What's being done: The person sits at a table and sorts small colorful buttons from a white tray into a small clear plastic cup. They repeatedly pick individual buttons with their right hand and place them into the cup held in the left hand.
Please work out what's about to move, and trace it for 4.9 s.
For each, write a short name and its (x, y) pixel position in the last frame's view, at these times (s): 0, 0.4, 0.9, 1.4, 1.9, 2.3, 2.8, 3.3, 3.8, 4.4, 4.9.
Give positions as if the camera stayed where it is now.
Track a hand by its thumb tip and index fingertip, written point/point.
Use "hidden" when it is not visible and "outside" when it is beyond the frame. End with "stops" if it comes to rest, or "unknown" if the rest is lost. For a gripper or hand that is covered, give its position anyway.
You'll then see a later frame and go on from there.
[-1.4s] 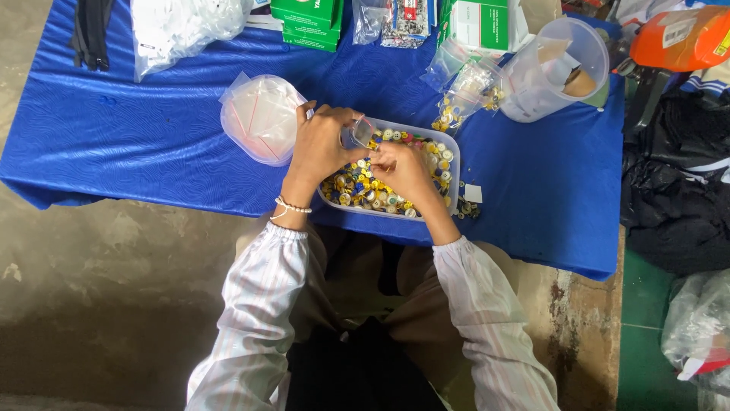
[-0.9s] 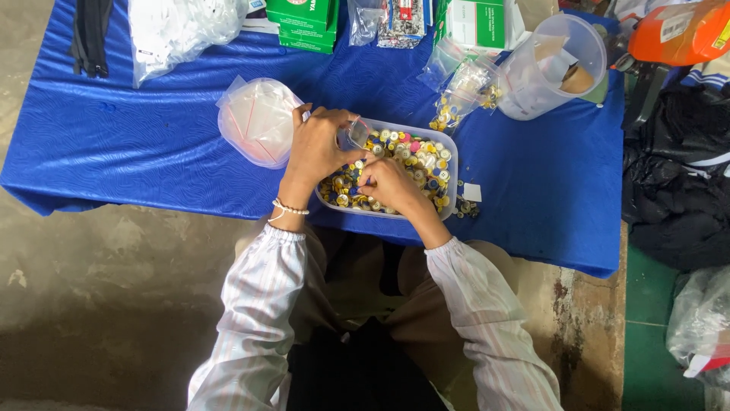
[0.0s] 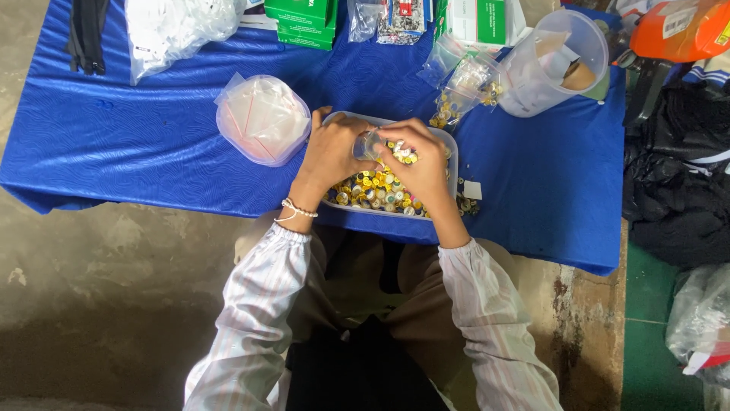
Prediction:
small clear plastic cup-like pouch: (367, 145) (355, 133) (348, 125) (348, 122) (348, 123) (369, 144) (368, 140) (356, 128) stops
small blue button: hidden hidden hidden hidden (358, 169) (393, 142) hidden hidden hidden hidden hidden
left hand: (375, 168)/(372, 132) (365, 157)/(358, 120) (359, 146)/(349, 112) (360, 145)/(349, 108) (364, 143)/(351, 109) (376, 165)/(376, 131) (381, 160)/(375, 127) (368, 148)/(357, 115) (364, 148)/(358, 117) (369, 145)/(359, 114) (365, 147)/(354, 112)
right hand: (378, 145)/(374, 132) (359, 193)/(357, 185) (344, 171)/(341, 168) (335, 179)/(337, 174) (358, 175)/(358, 166) (391, 149)/(394, 140) (395, 140)/(395, 127) (370, 175)/(368, 170) (373, 167)/(370, 166) (401, 130)/(394, 123) (381, 148)/(382, 148)

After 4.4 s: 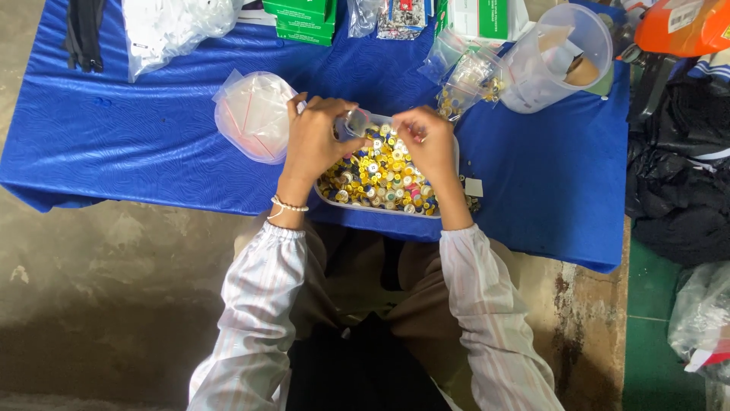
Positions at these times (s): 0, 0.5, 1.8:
right hand: (399, 125)/(391, 118) (380, 143)/(380, 143) (386, 139)/(387, 136)

